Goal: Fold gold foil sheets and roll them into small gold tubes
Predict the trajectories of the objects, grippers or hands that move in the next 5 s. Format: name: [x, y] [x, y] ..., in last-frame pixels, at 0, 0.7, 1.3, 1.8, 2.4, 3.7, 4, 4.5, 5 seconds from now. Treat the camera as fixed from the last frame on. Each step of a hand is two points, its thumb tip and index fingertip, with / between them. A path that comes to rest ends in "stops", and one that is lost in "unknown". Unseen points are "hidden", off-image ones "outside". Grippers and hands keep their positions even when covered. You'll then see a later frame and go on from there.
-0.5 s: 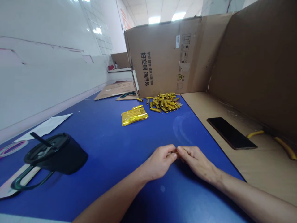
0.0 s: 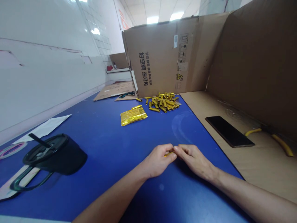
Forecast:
small gold foil piece: [169, 154] [167, 145] [165, 143] [176, 144] [184, 147] [168, 148] [170, 148] [170, 147] [172, 148]
left hand: [177, 154]/[175, 160] [166, 137]/[160, 142] [175, 144]/[170, 147] [174, 148]/[167, 152] [180, 157]/[174, 159] [168, 139]/[161, 143] [171, 140]/[167, 146] [169, 145]/[169, 141] [176, 146]/[173, 148]
right hand: [174, 148]/[184, 159] [173, 150]/[180, 164] [171, 153]/[174, 166] [181, 135]/[185, 146] [176, 145]/[185, 162] [171, 155]/[175, 167] [171, 152]/[176, 164] [174, 149]/[180, 161] [175, 151]/[175, 160]

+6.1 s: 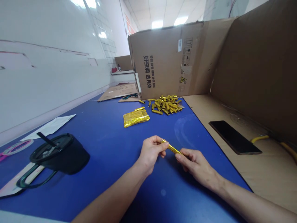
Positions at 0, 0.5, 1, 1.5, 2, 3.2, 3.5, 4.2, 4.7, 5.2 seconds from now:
small gold foil piece: [172, 148] [180, 154] [173, 149] [170, 148] [177, 149] [172, 150] [172, 152] [171, 150] [172, 148] [171, 148]
left hand: [171, 144]/[167, 145] [186, 164]/[182, 165] [174, 147]/[171, 152] [178, 150]/[174, 152] [176, 152]/[172, 152] [173, 148]/[173, 147] [178, 152]/[175, 154] [178, 151]/[173, 152] [168, 141]/[168, 146] [174, 146]/[171, 148]
right hand: [175, 155]/[182, 166] [182, 143]/[188, 153] [176, 152]/[184, 165] [173, 156]/[176, 168] [182, 144]/[188, 154] [177, 154]/[182, 166] [176, 156]/[182, 167] [175, 156]/[177, 165] [178, 155]/[178, 161] [178, 154]/[176, 161]

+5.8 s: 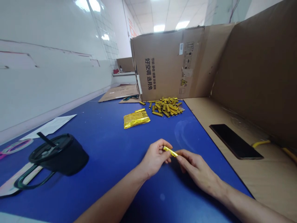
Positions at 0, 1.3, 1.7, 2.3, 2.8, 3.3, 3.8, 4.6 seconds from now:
left hand: [175, 152]/[172, 148] [176, 150]/[172, 153] [173, 150]/[171, 146] [171, 146]/[166, 149] [176, 156]/[176, 154] [169, 143]/[166, 146] [177, 152]/[172, 147] [171, 144]/[166, 146]
right hand: [177, 157]/[173, 162] [179, 159]/[173, 162] [177, 157]/[174, 164] [177, 157]/[179, 168] [176, 160]/[179, 169] [180, 156]/[182, 164] [176, 156]/[177, 167] [175, 158]/[182, 170]

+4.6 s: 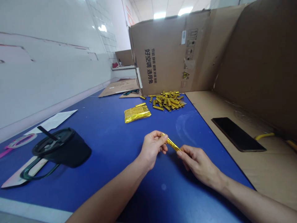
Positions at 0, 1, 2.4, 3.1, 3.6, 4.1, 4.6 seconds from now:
small gold foil piece: [172, 144] [172, 145] [175, 147] [175, 143] [175, 145] [175, 149] [177, 149]
left hand: [172, 137]/[167, 139] [178, 143]/[173, 142] [175, 143]/[170, 134] [172, 139]/[168, 140] [170, 146]/[172, 143] [175, 143]/[177, 143] [176, 148]/[181, 144]
right hand: [176, 151]/[183, 163] [174, 151]/[176, 160] [181, 141]/[183, 154] [183, 138]/[185, 137] [183, 139]/[181, 143] [181, 141]/[183, 149] [183, 140]/[185, 148]

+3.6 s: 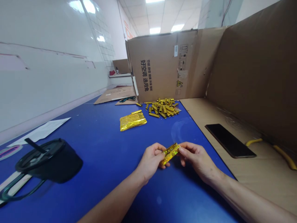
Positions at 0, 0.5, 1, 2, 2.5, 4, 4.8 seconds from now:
small gold foil piece: [170, 154] [170, 158] [172, 158] [180, 161] [179, 161] [172, 153] [173, 159]
left hand: [166, 155]/[168, 151] [171, 152]/[173, 152] [172, 157]/[177, 153] [176, 167]/[184, 151] [178, 167]/[188, 155] [171, 160]/[177, 145] [174, 162]/[180, 148]
right hand: [178, 148]/[177, 151] [176, 149]/[178, 157] [178, 148]/[181, 156] [180, 145]/[178, 148] [180, 144]/[180, 149] [175, 160]/[171, 155] [174, 163]/[173, 158]

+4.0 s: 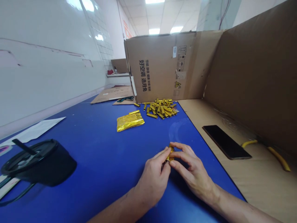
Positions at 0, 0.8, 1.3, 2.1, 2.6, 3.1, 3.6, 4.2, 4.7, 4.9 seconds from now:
small gold foil piece: [170, 155] [171, 161] [174, 158] [171, 159] [169, 151] [171, 151] stops
left hand: [168, 162]/[174, 147] [171, 164]/[177, 150] [172, 165]/[178, 153] [172, 158]/[177, 152] [164, 153]/[170, 148] [166, 157]/[172, 150] [167, 155]/[169, 148] [168, 157]/[170, 151] [168, 157]/[170, 151] [166, 155]/[169, 151]
right hand: [172, 162]/[168, 157] [172, 165]/[171, 160] [171, 164]/[170, 150] [172, 157]/[169, 154] [179, 145]/[180, 145] [178, 149]/[177, 150] [178, 147]/[178, 150] [178, 149]/[178, 150] [178, 148]/[178, 151] [177, 149]/[178, 152]

